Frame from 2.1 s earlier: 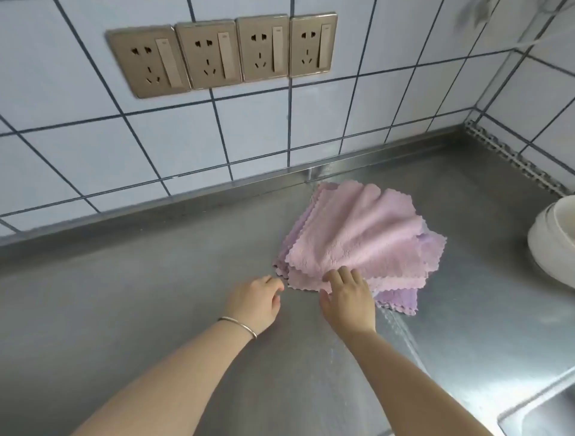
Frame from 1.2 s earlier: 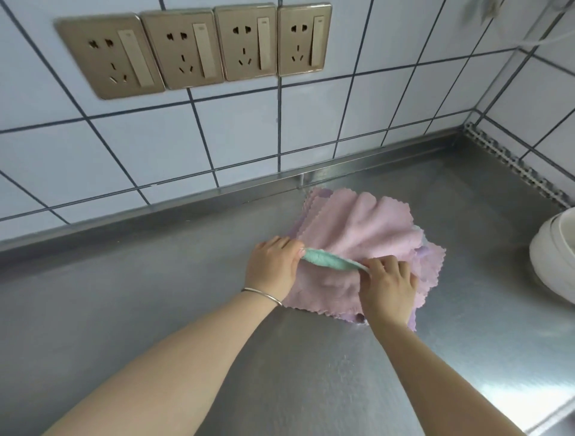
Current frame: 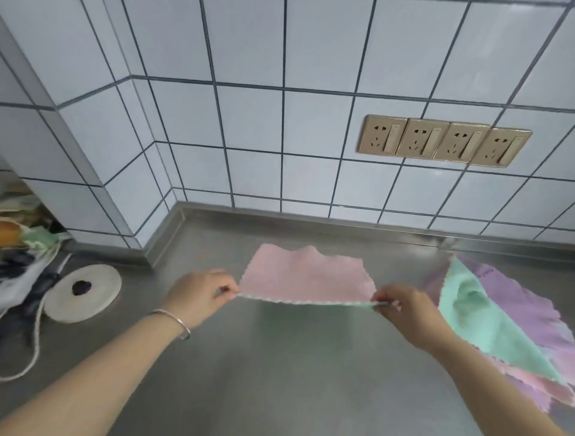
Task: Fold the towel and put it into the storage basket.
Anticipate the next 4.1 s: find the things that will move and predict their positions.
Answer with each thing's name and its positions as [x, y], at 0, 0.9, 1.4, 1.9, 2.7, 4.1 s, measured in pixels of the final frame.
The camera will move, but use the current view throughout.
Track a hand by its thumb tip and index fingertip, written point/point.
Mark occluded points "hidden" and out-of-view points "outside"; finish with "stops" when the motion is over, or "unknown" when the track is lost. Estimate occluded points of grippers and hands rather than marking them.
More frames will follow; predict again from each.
pink and green towel: [305, 277] [302, 346] [302, 347] [305, 339] [305, 339] [308, 354]
left hand: [237, 293]/[238, 289] [243, 297]/[243, 304] [249, 290]/[249, 293] [279, 366]/[276, 349] [231, 427]/[261, 392] [261, 322]/[243, 316]
right hand: [378, 307]/[373, 304] [364, 314]/[362, 313] [364, 311]/[364, 318] [319, 375]/[321, 354] outside/[338, 407] [362, 335]/[360, 341]

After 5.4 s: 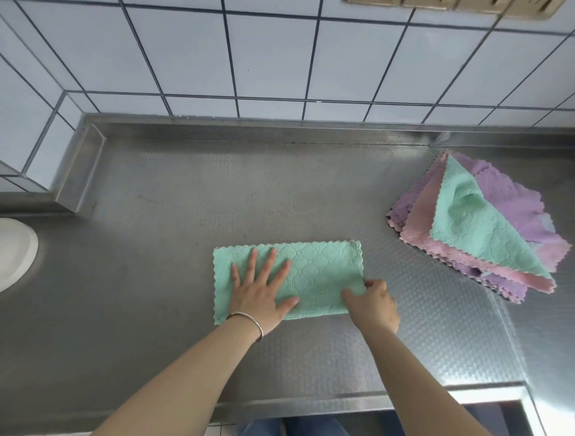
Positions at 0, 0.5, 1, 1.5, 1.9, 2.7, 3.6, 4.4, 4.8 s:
pink and green towel: [289, 280] [289, 281] [269, 275] [258, 283] [260, 282] [252, 283] [256, 283] [344, 317] outside
left hand: [298, 294]/[288, 255] [308, 271]/[293, 240] [259, 245]/[259, 269] [235, 266]/[230, 266] [234, 264]/[231, 264] [223, 265]/[221, 253] [230, 271]/[209, 273] [321, 288]/[319, 298] outside
right hand: [349, 291]/[370, 283] [348, 294]/[350, 286] [276, 318]/[278, 280] [281, 311]/[265, 273] [281, 312]/[265, 277] [260, 305]/[261, 280] [285, 274]/[295, 262] [376, 328]/[373, 329] outside

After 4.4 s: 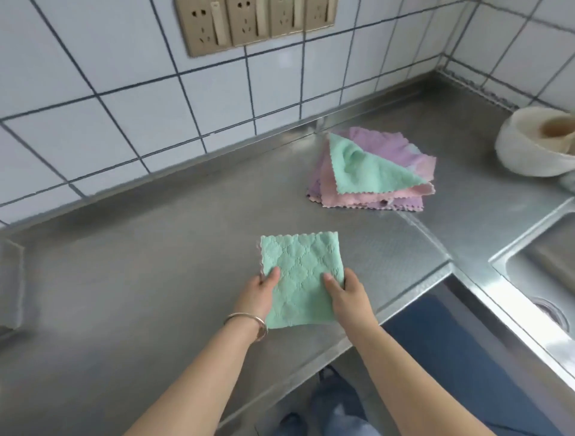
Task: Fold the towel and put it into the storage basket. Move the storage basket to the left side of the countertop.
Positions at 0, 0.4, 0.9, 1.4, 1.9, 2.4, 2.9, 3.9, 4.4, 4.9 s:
pink and green towel: [302, 279] [528, 424] hidden hidden hidden hidden hidden hidden hidden hidden
left hand: [274, 266]/[279, 277] [505, 385]/[480, 401] unknown
right hand: [325, 271]/[325, 274] outside unknown

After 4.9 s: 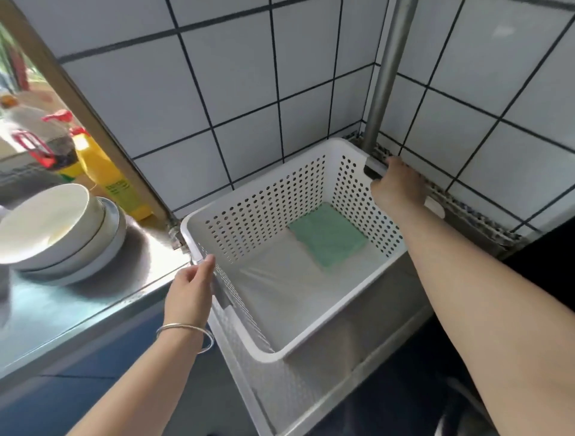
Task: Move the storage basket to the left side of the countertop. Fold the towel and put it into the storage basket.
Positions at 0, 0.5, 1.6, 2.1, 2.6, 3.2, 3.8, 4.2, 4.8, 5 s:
white perforated storage basket: [301, 247] [264, 267] outside hidden hidden hidden hidden hidden hidden hidden
left hand: [212, 251]/[219, 270] [137, 261]/[144, 281] unknown
right hand: [380, 176]/[391, 164] [353, 188]/[365, 196] outside unknown

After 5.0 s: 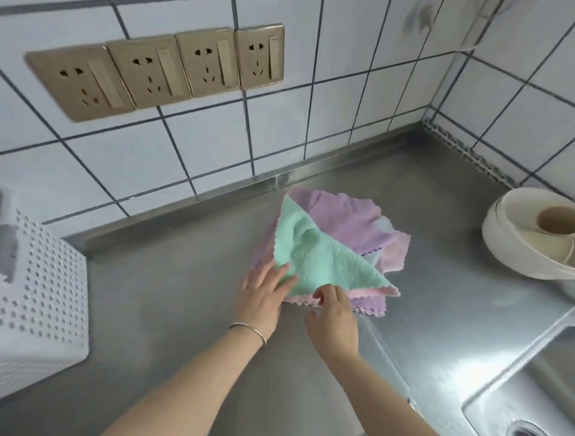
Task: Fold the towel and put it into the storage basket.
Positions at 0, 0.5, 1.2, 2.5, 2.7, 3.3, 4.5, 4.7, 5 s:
pink and green towel: [322, 256] [284, 258] [135, 251] [202, 388] [204, 387] [193, 387] [196, 423] outside [204, 410]
left hand: [274, 314]/[293, 288] [234, 271]/[254, 253] outside [95, 392]/[94, 393] [109, 365]/[112, 367] [115, 369]/[106, 374] outside outside outside/[119, 433]
right hand: [316, 311]/[316, 298] [313, 272]/[298, 268] [225, 215]/[215, 209] [257, 315]/[256, 310] [254, 299]/[251, 304] [226, 315]/[229, 306] [281, 418]/outside [285, 411]/[296, 421] [266, 350]/[268, 358]

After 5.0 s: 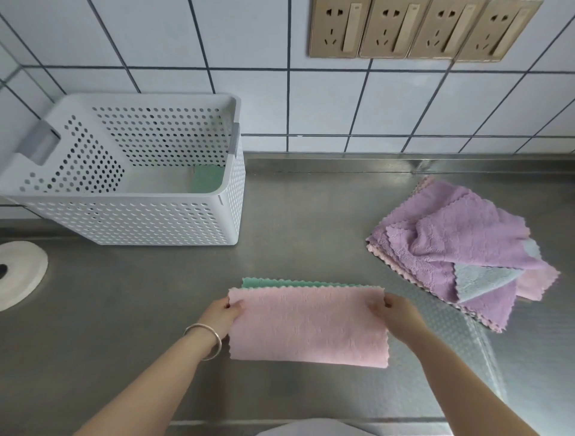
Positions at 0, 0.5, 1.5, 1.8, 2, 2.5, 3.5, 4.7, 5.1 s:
pink and green towel: [309, 324] [311, 322] [306, 322] [301, 320] [286, 318] [276, 314] [269, 317] [279, 322] [196, 233]
left hand: [242, 303]/[245, 306] [244, 291]/[240, 292] [325, 351]/[314, 307] [329, 327]/[318, 295] [333, 293]/[331, 307] [258, 289]/[255, 282] [243, 306]/[237, 288] [248, 310]/[239, 329] [141, 212]/[133, 246]
right hand: [373, 305]/[372, 313] [374, 298]/[375, 306] [372, 332]/[383, 326] [368, 331]/[372, 325] [329, 321]/[332, 308] [293, 384]/[286, 319] [276, 357]/[280, 317] [300, 310]/[307, 325] [231, 219]/[231, 236]

